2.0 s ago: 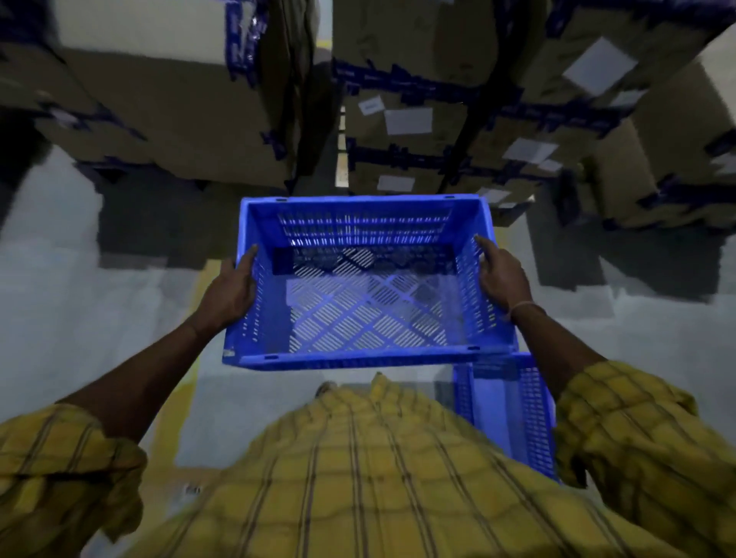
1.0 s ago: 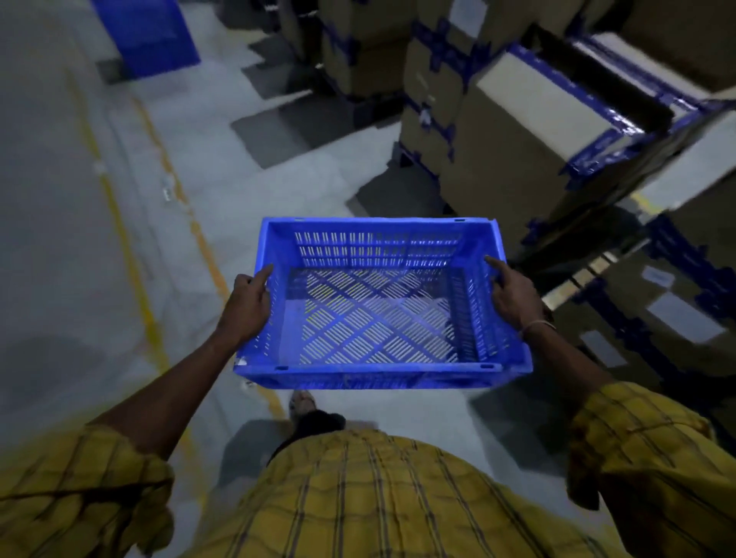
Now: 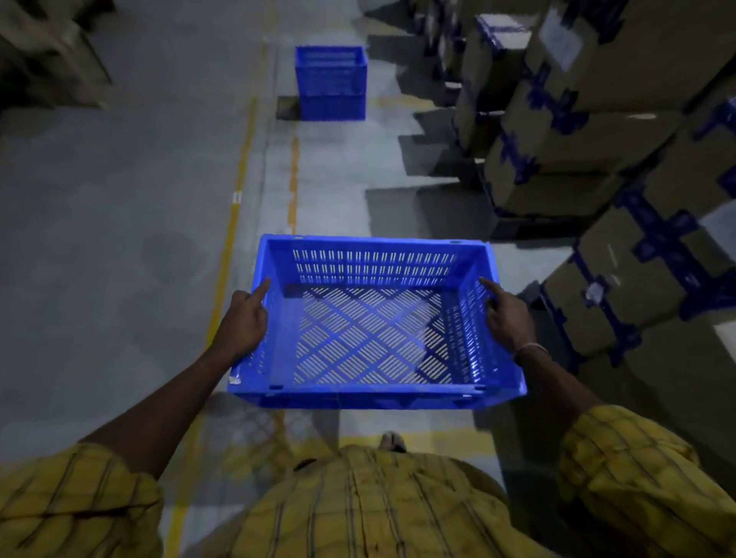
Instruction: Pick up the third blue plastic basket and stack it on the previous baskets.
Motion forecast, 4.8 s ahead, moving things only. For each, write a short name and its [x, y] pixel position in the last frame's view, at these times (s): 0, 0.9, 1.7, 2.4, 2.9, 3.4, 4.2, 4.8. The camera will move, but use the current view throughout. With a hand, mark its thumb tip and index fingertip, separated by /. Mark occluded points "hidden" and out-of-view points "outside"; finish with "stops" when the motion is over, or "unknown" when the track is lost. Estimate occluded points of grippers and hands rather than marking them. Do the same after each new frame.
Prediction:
blue plastic basket with lattice bottom: [375, 323] [317, 122] [325, 25] outside outside [328, 12] stops
left hand: [262, 311]/[264, 280] [240, 124]/[242, 107] [266, 33]/[266, 20] outside outside [293, 22]/[292, 15] [297, 28]/[296, 16] [300, 27]/[296, 18]
right hand: [489, 307]/[483, 282] [396, 121]/[394, 108] [383, 27]/[380, 16] outside outside [363, 20]/[365, 8] [358, 20]/[363, 11] [360, 26]/[364, 14]

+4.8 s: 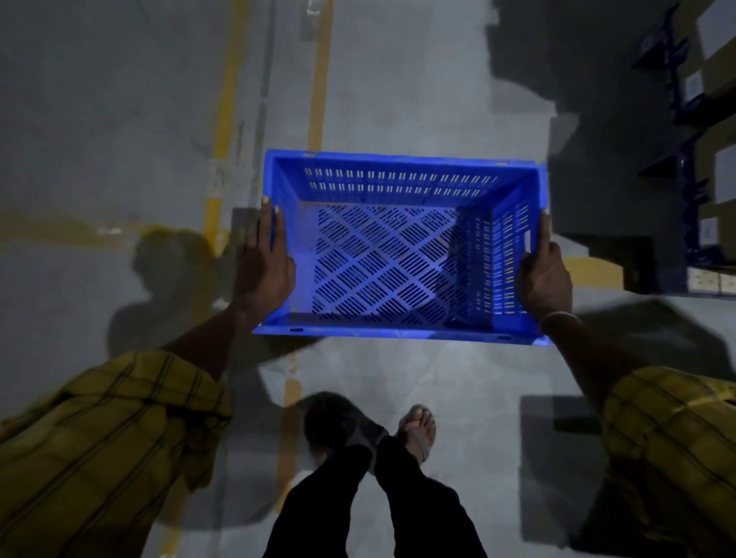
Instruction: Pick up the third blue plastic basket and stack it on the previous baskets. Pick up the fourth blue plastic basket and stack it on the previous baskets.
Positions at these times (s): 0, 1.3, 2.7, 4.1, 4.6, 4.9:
blue plastic basket with lattice bottom: [400, 250] [398, 364] hidden hidden hidden hidden
left hand: [287, 255]/[276, 211] [566, 500]/[583, 325] unknown
right hand: [516, 254]/[549, 212] outside unknown

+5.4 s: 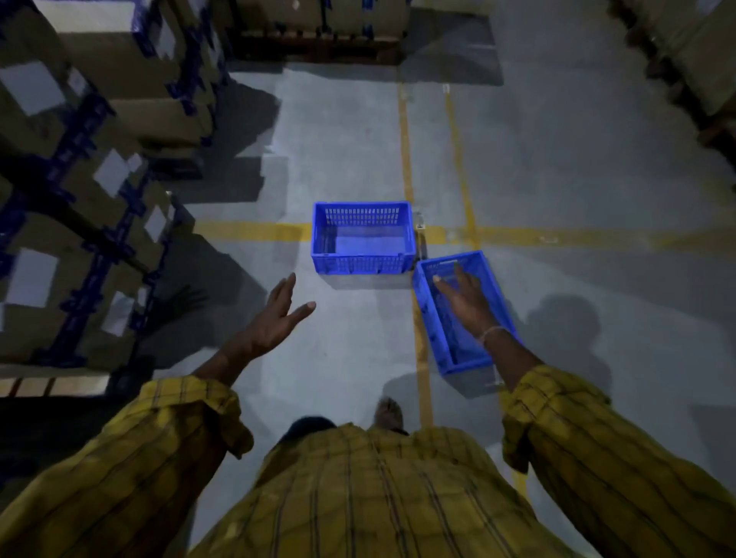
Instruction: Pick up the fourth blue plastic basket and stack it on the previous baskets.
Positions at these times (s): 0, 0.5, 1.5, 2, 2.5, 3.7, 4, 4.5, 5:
blue plastic basket with solid bottom: [363, 238] [363, 238] [363, 238] [361, 227] [344, 161] [269, 165] [245, 217] [194, 398] outside
left hand: [315, 302]/[293, 274] [312, 194]/[296, 185] [328, 224]/[318, 215] [317, 223]/[313, 211] [280, 157]/[273, 142] [206, 213]/[169, 206] [199, 294]/[155, 300] outside outside
right hand: [433, 278]/[454, 266] [408, 183]/[426, 180] [393, 223]/[404, 220] [397, 215]/[406, 209] [403, 144]/[401, 133] [287, 91]/[274, 75] [237, 133]/[215, 118] [134, 299]/[88, 293] outside

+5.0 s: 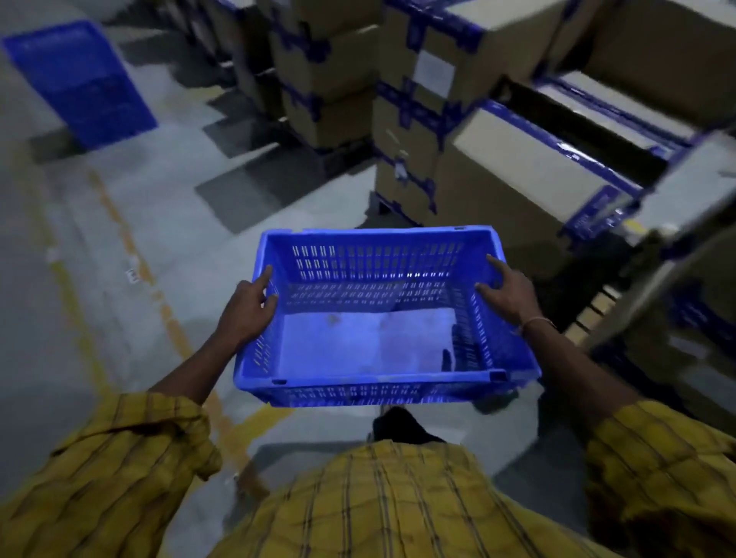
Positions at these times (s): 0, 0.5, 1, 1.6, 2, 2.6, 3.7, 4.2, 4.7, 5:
blue plastic basket with solid bottom: [382, 319] [298, 232] [183, 185] [104, 108] [64, 70] [19, 27] outside outside outside outside
left hand: [276, 296]/[267, 265] [195, 251]/[173, 229] [80, 205]/[59, 195] [13, 124]/outside outside outside outside outside outside outside
right hand: [477, 289]/[490, 261] [364, 182]/[363, 159] [232, 136]/[238, 121] [153, 70]/[154, 61] [118, 41]/[114, 27] [80, 8]/outside outside outside outside outside

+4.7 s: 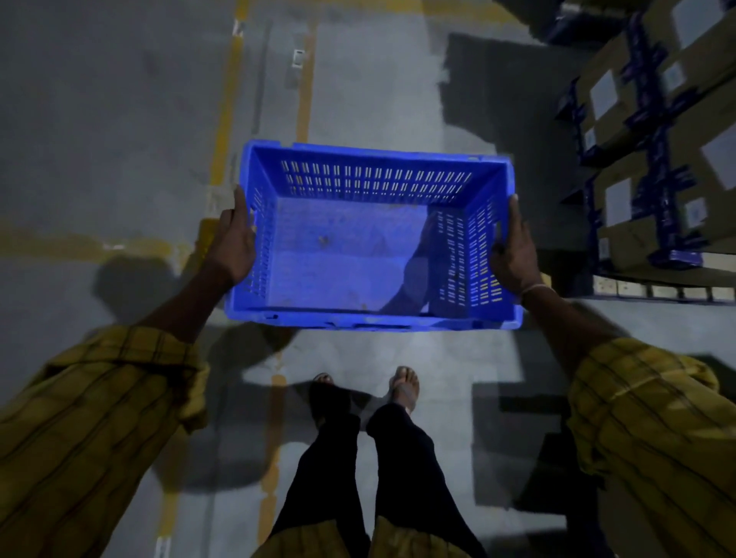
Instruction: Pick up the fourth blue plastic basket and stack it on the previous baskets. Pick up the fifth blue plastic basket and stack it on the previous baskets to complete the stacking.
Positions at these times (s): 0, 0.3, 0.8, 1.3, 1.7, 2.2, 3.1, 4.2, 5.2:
left hand: [249, 229]/[231, 190] [245, 234]/[223, 189] [252, 235]/[233, 191] [274, 267]/[250, 212] [273, 260]/[253, 210] [279, 289]/[261, 226] [395, 335]/[415, 263] outside outside
right hand: [490, 243]/[513, 202] [483, 256]/[509, 209] [497, 255]/[512, 208] [474, 271]/[513, 229] [468, 262]/[513, 224] [466, 286]/[512, 243] [508, 381]/[581, 369] outside outside

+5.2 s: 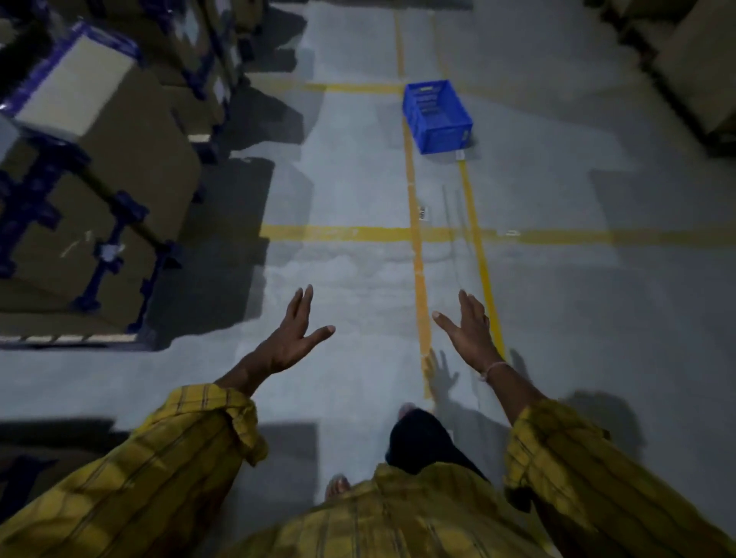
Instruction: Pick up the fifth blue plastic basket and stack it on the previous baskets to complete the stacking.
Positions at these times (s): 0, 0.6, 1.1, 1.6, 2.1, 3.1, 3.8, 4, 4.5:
blue plastic basket with lattice bottom: [437, 116] [437, 116] [437, 116] [437, 116] [437, 116] [437, 116] [435, 115] [434, 114] [443, 68]
left hand: [333, 327]/[311, 286] [379, 146]/[357, 132] [371, 75]/[358, 65] [387, 23]/[381, 15] outside [426, 28]/[434, 23] [429, 89]/[436, 84] [429, 85]/[434, 84] [429, 34]/[440, 30]
right hand: [435, 314]/[461, 292] [454, 155]/[476, 151] [441, 79]/[461, 82] [443, 34]/[461, 41] outside/[484, 8] [453, 42]/[464, 60] [445, 119]/[456, 124] [445, 121]/[458, 124] [460, 76]/[475, 75]

